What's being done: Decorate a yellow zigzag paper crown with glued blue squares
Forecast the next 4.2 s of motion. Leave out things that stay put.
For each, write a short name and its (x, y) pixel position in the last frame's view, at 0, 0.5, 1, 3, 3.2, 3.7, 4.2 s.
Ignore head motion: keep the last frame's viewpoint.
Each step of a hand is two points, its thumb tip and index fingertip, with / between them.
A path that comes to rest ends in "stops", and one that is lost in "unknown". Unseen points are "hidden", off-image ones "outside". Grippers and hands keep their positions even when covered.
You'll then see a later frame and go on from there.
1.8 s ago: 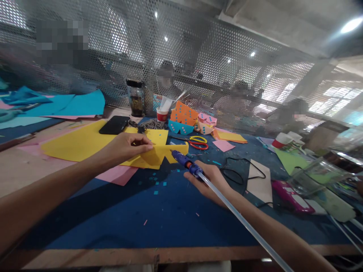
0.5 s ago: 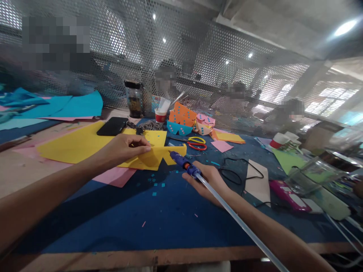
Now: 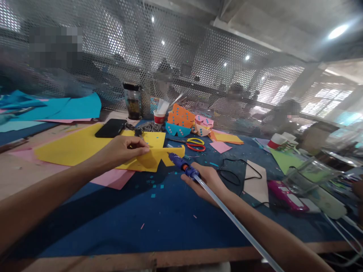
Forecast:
blue hot glue gun: (187, 168) (193, 160) (185, 170) (187, 174) (186, 175) (185, 174) (195, 158)
right hand: (182, 178)/(195, 180) (184, 172)/(183, 171) (182, 185)/(181, 180) (184, 188)/(186, 187) (183, 191)/(183, 188) (181, 190)/(182, 186) (189, 171)/(190, 173)

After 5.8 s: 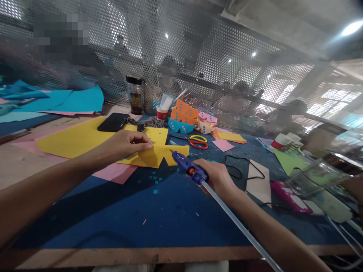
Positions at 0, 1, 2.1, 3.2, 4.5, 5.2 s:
right hand: (192, 178)/(189, 168) (191, 175)/(191, 167) (188, 175)/(194, 174) stops

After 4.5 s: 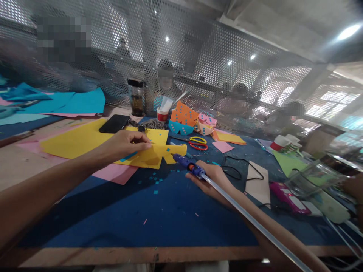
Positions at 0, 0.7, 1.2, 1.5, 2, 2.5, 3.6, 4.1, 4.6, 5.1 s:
blue hot glue gun: (191, 166) (191, 166) (191, 166) (195, 162) (190, 170) (185, 180) (186, 178) (186, 178) (191, 173) (197, 167)
small blue paper square: hidden hidden hidden hidden hidden hidden (161, 180) (161, 180) (160, 174) (166, 156)
left hand: (153, 145)/(150, 148) (153, 145)/(150, 148) (151, 146)/(149, 148) (151, 146)/(149, 147) (151, 144)/(148, 147) (145, 145)/(142, 147) stops
right hand: (188, 175)/(196, 177) (188, 175)/(195, 177) (188, 175)/(197, 177) (189, 173)/(197, 175) (184, 183)/(185, 182) (182, 196)/(188, 195) (183, 194)/(196, 194) (183, 193)/(194, 195) (185, 189)/(188, 188) (188, 180)/(190, 178)

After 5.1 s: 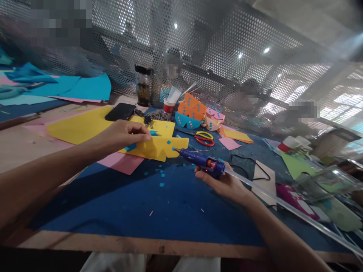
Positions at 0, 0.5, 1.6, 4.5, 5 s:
blue hot glue gun: (205, 162) (200, 164) (197, 165) (192, 164) (192, 164)
right hand: (195, 175)/(196, 173) (192, 177)/(195, 174) (191, 177)/(195, 172) (183, 174)/(189, 173) (184, 173)/(191, 174)

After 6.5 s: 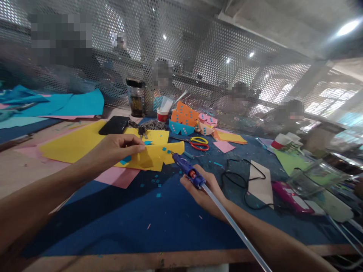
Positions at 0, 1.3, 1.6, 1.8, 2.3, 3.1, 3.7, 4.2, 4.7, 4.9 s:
yellow zigzag paper crown: (157, 155) (157, 155) (156, 155) (154, 151) (153, 146) (162, 161) (163, 167) stops
blue hot glue gun: (189, 171) (189, 172) (192, 170) (199, 162) (188, 173) (184, 195) stops
small blue paper square: (164, 149) (164, 149) (163, 148) (161, 145) (161, 140) (169, 156) (171, 163) stops
small blue paper square: (168, 152) (169, 152) (168, 151) (165, 147) (165, 143) (174, 159) (176, 168) stops
left hand: (145, 147)/(142, 150) (146, 147)/(143, 149) (145, 146)/(142, 149) (143, 144)/(140, 146) (142, 141)/(140, 144) (152, 153)/(148, 155) (154, 158)/(151, 160) stops
right hand: (180, 181)/(187, 180) (181, 183)/(188, 183) (183, 180)/(188, 180) (192, 170)/(195, 164) (197, 177)/(194, 167) (184, 161)/(177, 149) (178, 169)/(179, 167) stops

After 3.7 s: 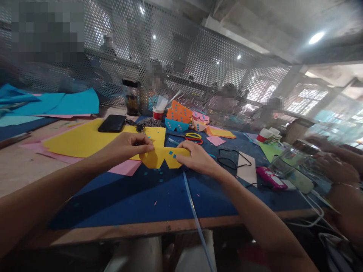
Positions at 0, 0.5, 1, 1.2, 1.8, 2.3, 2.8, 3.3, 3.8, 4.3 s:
right hand: (177, 157)/(177, 156) (177, 158)/(179, 158) (177, 159)/(179, 158) (177, 159)/(178, 158) (177, 159)/(179, 159) (176, 160)/(178, 159) (176, 159)/(177, 158) (177, 156)/(176, 155) (176, 158)/(176, 157) (183, 144)/(182, 149)

